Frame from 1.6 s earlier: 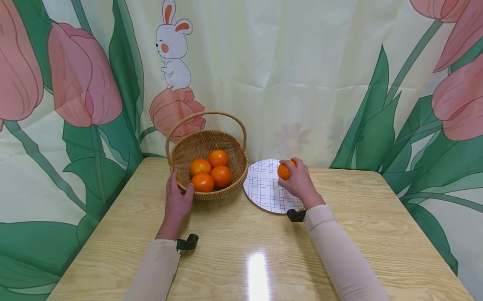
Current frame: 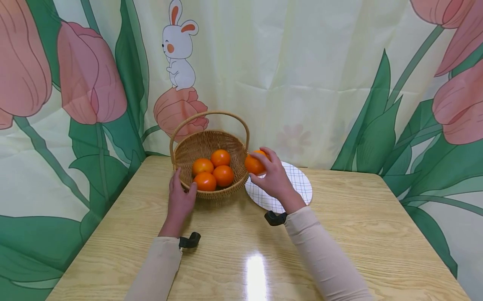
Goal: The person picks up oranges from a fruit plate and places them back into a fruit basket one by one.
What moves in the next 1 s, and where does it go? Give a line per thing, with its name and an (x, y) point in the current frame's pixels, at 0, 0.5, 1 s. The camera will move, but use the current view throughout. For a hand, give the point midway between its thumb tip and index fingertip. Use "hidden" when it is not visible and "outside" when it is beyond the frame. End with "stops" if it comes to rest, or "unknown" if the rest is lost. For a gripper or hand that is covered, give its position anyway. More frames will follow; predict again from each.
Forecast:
orange: (256, 163) (244, 162) (233, 166)
right hand: (253, 165) (240, 165) (229, 170)

